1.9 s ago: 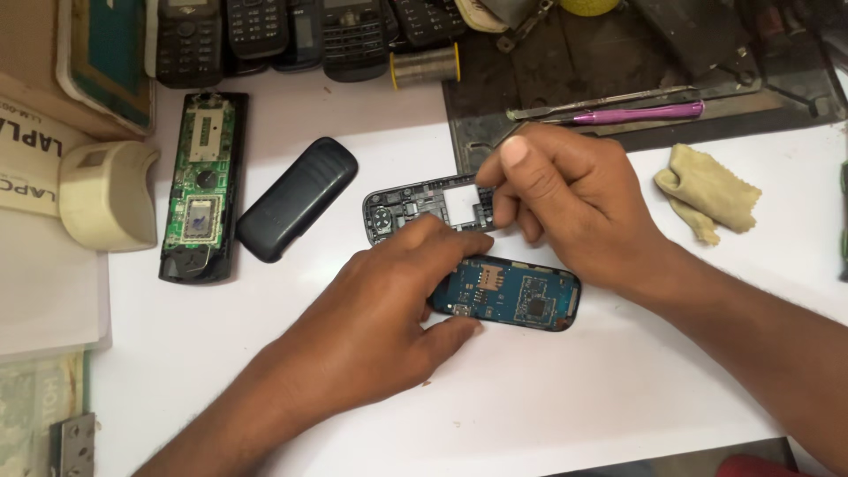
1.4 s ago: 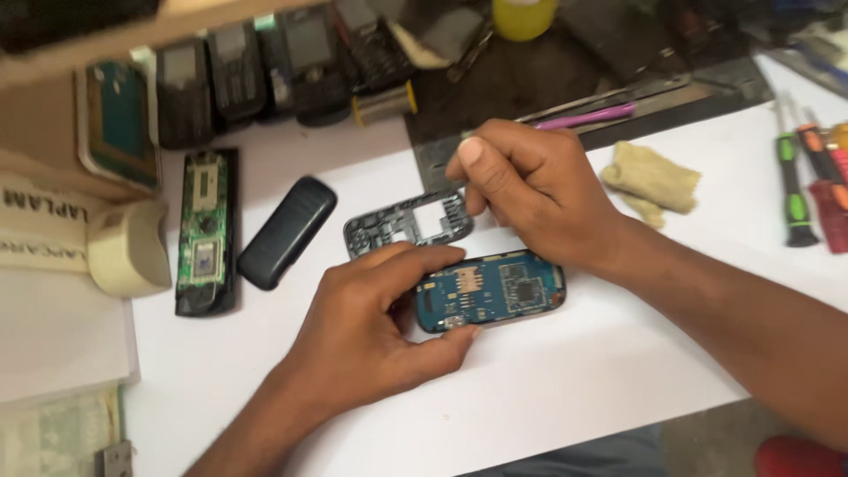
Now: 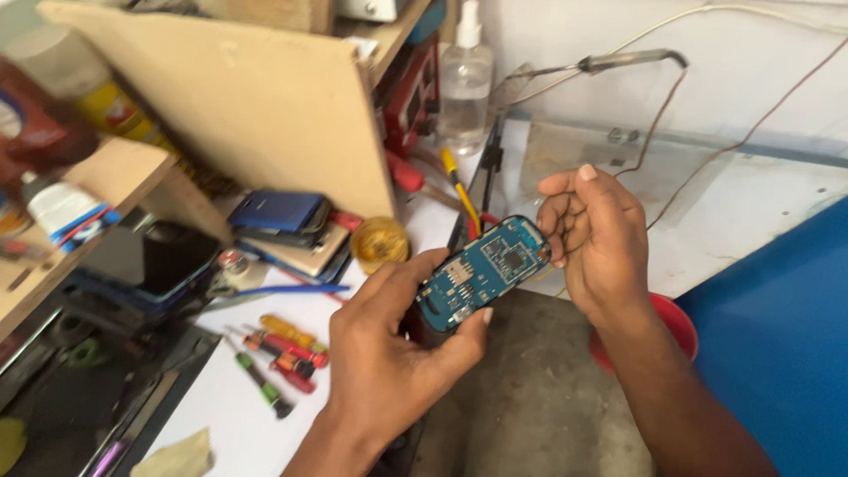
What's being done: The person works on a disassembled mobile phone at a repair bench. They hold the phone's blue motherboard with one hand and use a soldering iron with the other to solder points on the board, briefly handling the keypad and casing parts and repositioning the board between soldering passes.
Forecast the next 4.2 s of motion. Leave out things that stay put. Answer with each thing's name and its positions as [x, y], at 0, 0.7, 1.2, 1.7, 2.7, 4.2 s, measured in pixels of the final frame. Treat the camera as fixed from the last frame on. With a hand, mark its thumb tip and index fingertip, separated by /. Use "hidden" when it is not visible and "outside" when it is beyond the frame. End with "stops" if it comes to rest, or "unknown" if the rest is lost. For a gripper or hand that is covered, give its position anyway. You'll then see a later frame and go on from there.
blue phone motherboard: [482, 273] [632, 109] [540, 172] [307, 424] outside outside
soldering iron: [594, 64] [594, 64] [618, 44] [625, 146] [449, 379] [240, 433]
left hand: [481, 317]/[441, 254] [639, 128]/[602, 92] [541, 194]/[510, 152] outside/[258, 398] outside outside
right hand: [594, 171]/[550, 188] [658, 25]/[653, 35] outside/[655, 1] [658, 120]/[649, 147] [396, 432]/[389, 454] outside

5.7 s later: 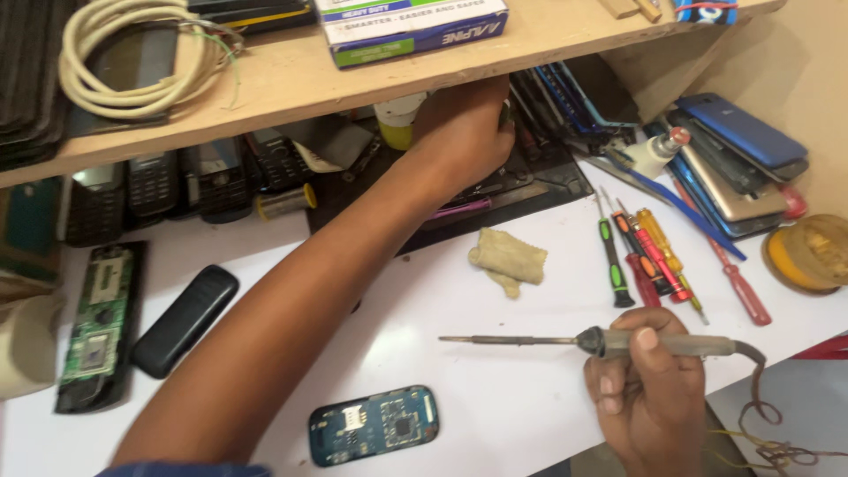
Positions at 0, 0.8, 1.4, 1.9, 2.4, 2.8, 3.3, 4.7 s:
soldering iron: [598, 342] [607, 356] [519, 314] [439, 302] [558, 301] [583, 341] [571, 340] [571, 351]
green solder wire spool: [505, 117] [444, 230] [382, 347] [392, 369] [350, 325] [324, 316] [348, 335] [354, 342]
left hand: [501, 126]/[498, 84] [428, 131]/[428, 123] [353, 388]/[357, 330] [351, 407]/[362, 356] [312, 364]/[324, 309] [290, 347]/[293, 295] [304, 367]/[317, 317] [311, 372]/[328, 325]
right hand: [647, 334]/[626, 329] [675, 362]/[638, 350] [463, 394]/[494, 353] [407, 390]/[432, 343] [649, 365]/[599, 284] [679, 349]/[588, 325] [634, 340]/[574, 327] [624, 360]/[579, 346]

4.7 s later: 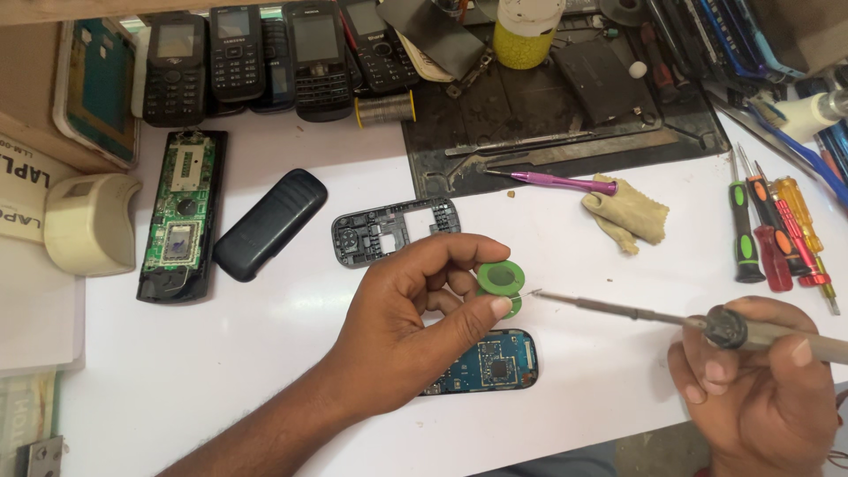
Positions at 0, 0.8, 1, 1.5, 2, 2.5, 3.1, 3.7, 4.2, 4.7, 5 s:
blue phone motherboard: [477, 363] [477, 363] [477, 363] [477, 363] [477, 363] [477, 363] [477, 363] [477, 363] [496, 324] [482, 286] [477, 273]
soldering iron: [726, 327] [729, 323] [729, 323] [733, 324] [730, 325] [729, 327] [745, 315] [760, 322] [756, 316] [732, 333] [693, 365]
green solder wire spool: [501, 285] [503, 283] [503, 283] [506, 284] [507, 285] [508, 285] [418, 202] [379, 183] [349, 169] stops
left hand: [498, 310]/[503, 263] [500, 308]/[505, 262] [500, 310]/[506, 263] [505, 311]/[508, 265] [505, 311]/[508, 265] [508, 310]/[511, 264] [428, 218]/[417, 164] [426, 209]/[408, 186] [500, 368]/[473, 323] [465, 350]/[443, 281] [450, 327]/[428, 279]
right hand: [803, 345]/[738, 323] [804, 337]/[743, 318] [803, 338]/[743, 322] [809, 341]/[748, 324] [805, 343]/[746, 323] [804, 343]/[745, 326] [821, 336]/[762, 311] [828, 347]/[779, 334] [811, 350]/[777, 332] [779, 368]/[756, 346] [727, 385]/[724, 355]

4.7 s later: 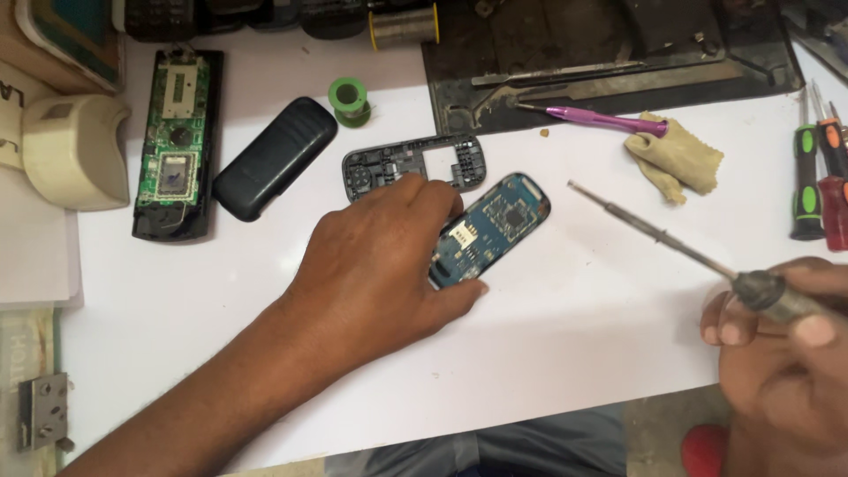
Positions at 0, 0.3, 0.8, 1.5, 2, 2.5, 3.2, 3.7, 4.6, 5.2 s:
blue phone motherboard: [488, 232] [483, 218] [485, 213] [485, 240] [494, 245] [498, 254] [479, 244] [479, 242] [490, 219] [479, 206]
soldering iron: [759, 291] [711, 323] [695, 324] [751, 311] [741, 313] [738, 317] [720, 335] [703, 336] [728, 330] [703, 330]
black phone inner frame with cutouts: [413, 166] [413, 166] [413, 166] [413, 166] [413, 166] [410, 162] [382, 113] stops
left hand: [465, 294]/[445, 221] [450, 270]/[429, 218] [441, 278]/[434, 200] [404, 245]/[443, 187] [485, 303]/[472, 222] [482, 306]/[493, 220] [458, 304]/[468, 169] [466, 308]/[476, 168] [455, 264]/[437, 203] [442, 244]/[425, 196]
right hand: [808, 330]/[785, 307] [746, 346]/[748, 315] [724, 348]/[729, 313] [791, 341]/[778, 324] [787, 335]/[765, 314] [774, 339]/[754, 322] [751, 353]/[750, 317] [730, 355]/[735, 321] [760, 353]/[761, 320] [722, 351]/[737, 318]

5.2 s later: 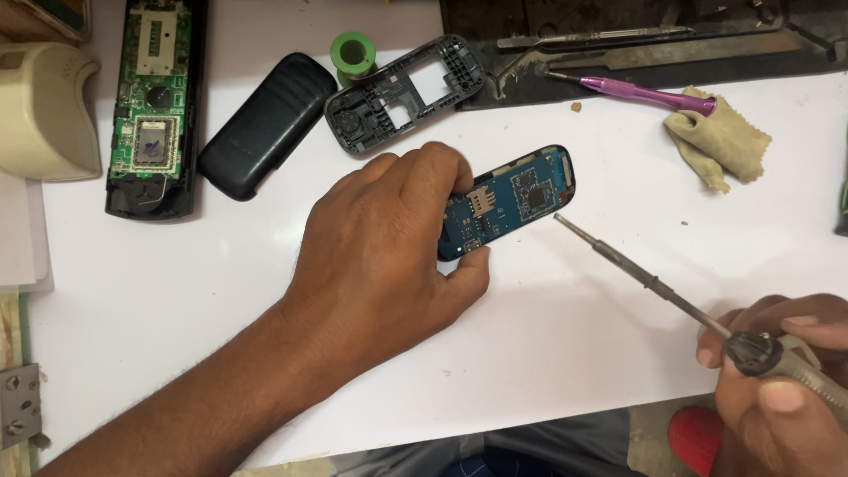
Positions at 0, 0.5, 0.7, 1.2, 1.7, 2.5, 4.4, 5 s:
soldering iron: [753, 351] [749, 346] [744, 347] [784, 330] [754, 340] [744, 351] [661, 358] [668, 354]
left hand: [470, 252]/[454, 196] [474, 263]/[468, 177] [466, 264]/[466, 174] [470, 248]/[460, 191] [468, 253]/[451, 199] [464, 254]/[450, 200] [466, 257]/[443, 209] [467, 255]/[442, 210]
right hand: [776, 377]/[794, 340] [786, 379]/[791, 336] [775, 374]/[790, 337] [773, 366]/[794, 335] [779, 363]/[786, 326] [737, 370]/[767, 342] [655, 384]/[677, 337] [671, 373]/[687, 329]

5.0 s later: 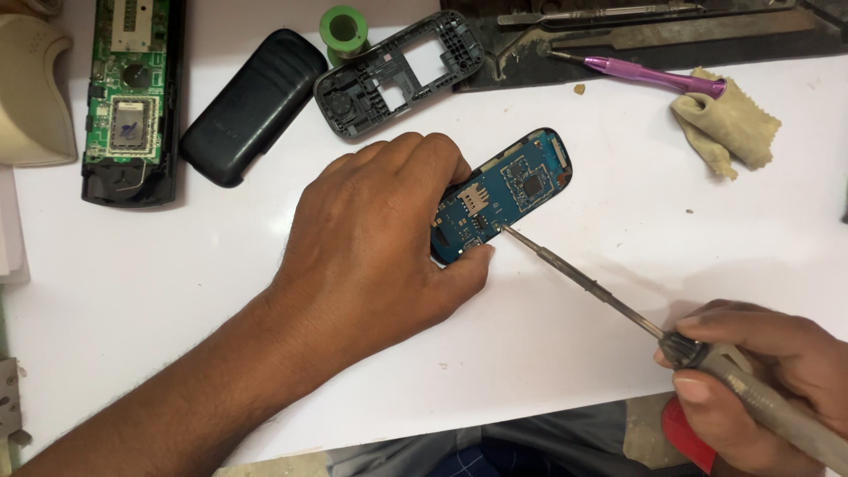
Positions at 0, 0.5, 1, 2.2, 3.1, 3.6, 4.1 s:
blue phone motherboard: [501, 196] [501, 196] [499, 195] [494, 184] stops
soldering iron: [682, 350] [677, 349] [677, 349] [701, 338] [677, 345] [714, 336] [829, 284]
left hand: [473, 247]/[447, 199] [473, 247]/[445, 197] [472, 247]/[447, 197] [467, 234]/[442, 186] [467, 232]/[442, 185] [462, 233]/[437, 183] [462, 235]/[436, 183]
right hand: [685, 369]/[702, 324] [688, 368]/[703, 324] [686, 369]/[700, 323] [711, 359]/[735, 316] [680, 364]/[696, 325] [705, 359]/[738, 312] outside/[825, 296]

